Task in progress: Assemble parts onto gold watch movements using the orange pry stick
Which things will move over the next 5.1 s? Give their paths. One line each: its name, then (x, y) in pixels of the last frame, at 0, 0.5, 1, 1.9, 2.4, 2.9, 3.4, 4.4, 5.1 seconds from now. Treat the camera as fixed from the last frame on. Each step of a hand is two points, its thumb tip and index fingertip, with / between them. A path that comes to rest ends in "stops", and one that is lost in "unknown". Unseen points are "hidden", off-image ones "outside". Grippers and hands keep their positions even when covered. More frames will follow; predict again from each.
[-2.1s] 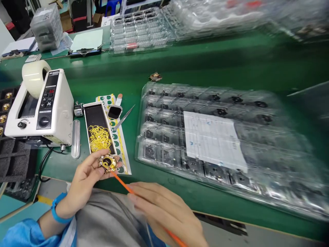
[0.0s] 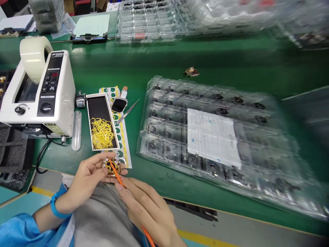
orange pry stick: (133, 205) (187, 208) (183, 222) (146, 187) (143, 149) (104, 173) (118, 142) (295, 190) (156, 179)
gold watch movement: (112, 167) (107, 167) (111, 165) (126, 171) (89, 155) (90, 154) (85, 156) (115, 161) (107, 163)
small dark watch part: hidden hidden hidden hidden hidden hidden hidden (250, 173) (121, 167)
left hand: (116, 167)/(118, 155) (122, 170)/(116, 161) (126, 166)/(122, 162) (120, 175)/(138, 157) (92, 161)/(94, 147) (94, 161)/(95, 144) (89, 161)/(88, 146) (118, 166)/(116, 149) (109, 170)/(110, 152)
right hand: (126, 193)/(114, 187) (199, 220)/(157, 195) (163, 201)/(139, 190) (135, 167)/(129, 167) (117, 144)/(123, 158) (96, 161)/(91, 165) (117, 137)/(107, 137) (259, 176)/(233, 171) (126, 164)/(123, 176)

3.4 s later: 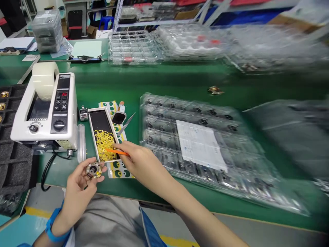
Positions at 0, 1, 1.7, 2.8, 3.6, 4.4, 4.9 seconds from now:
orange pry stick: (123, 154) (278, 193) (168, 191) (134, 171) (129, 137) (132, 172) (164, 183)
gold watch movement: (94, 170) (126, 174) (119, 177) (101, 159) (88, 164) (92, 168) (123, 182)
small dark watch part: hidden (241, 179) (132, 180) (110, 169) (98, 172) (103, 176) (130, 182)
left hand: (98, 175)/(96, 159) (130, 180)/(125, 162) (122, 185)/(121, 166) (109, 166)/(108, 170) (93, 170)/(94, 175) (99, 175)/(100, 179) (123, 191)/(124, 167)
right hand: (122, 149)/(111, 150) (249, 182)/(227, 178) (138, 177)/(136, 189) (116, 164)/(114, 169) (114, 140)/(109, 142) (112, 169)/(110, 170) (134, 179)/(133, 185)

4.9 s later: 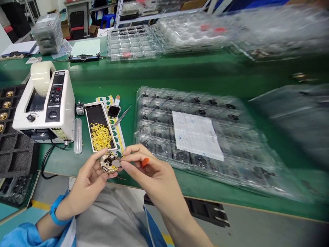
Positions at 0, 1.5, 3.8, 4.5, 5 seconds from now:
orange pry stick: (145, 163) (134, 165) hidden (196, 190) (169, 190)
gold watch movement: (109, 163) (114, 160) hidden (162, 161) (135, 166)
left hand: (110, 171)/(110, 150) (122, 161)/(115, 155) unknown

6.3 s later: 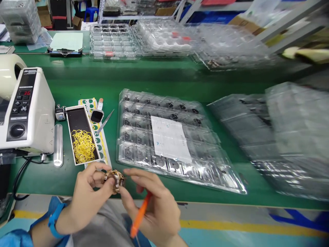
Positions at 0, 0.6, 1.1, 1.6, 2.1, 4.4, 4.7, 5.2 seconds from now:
orange pry stick: (142, 211) (145, 218) (147, 224) (148, 223) (146, 221) (134, 185) (137, 184) (137, 185)
gold watch movement: (114, 180) (112, 189) (116, 195) (116, 193) (116, 189) (109, 190) (117, 189) (118, 191)
piece of clear tape: hidden hidden hidden hidden hidden (71, 192) (119, 197) (119, 198)
left hand: (116, 180)/(113, 174) (115, 184)/(107, 184) (114, 195)/(126, 184) (115, 193)/(127, 185) (117, 187)/(117, 185) (61, 182)/(62, 199) (110, 188)/(108, 203) (114, 187)/(113, 202)

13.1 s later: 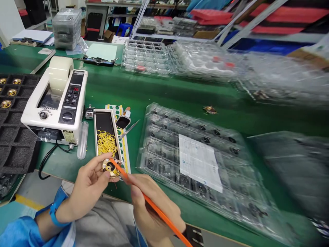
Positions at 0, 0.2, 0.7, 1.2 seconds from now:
orange pry stick: (151, 203) (136, 204) (163, 217) outside
gold watch movement: (111, 167) (111, 167) (120, 169) (149, 174)
left hand: (115, 169)/(115, 154) (117, 168)/(116, 153) (125, 169)/(124, 158) (166, 178)/(153, 173)
right hand: (131, 184)/(125, 177) (124, 185)/(116, 176) (148, 200)/(136, 190) (231, 235)/(193, 218)

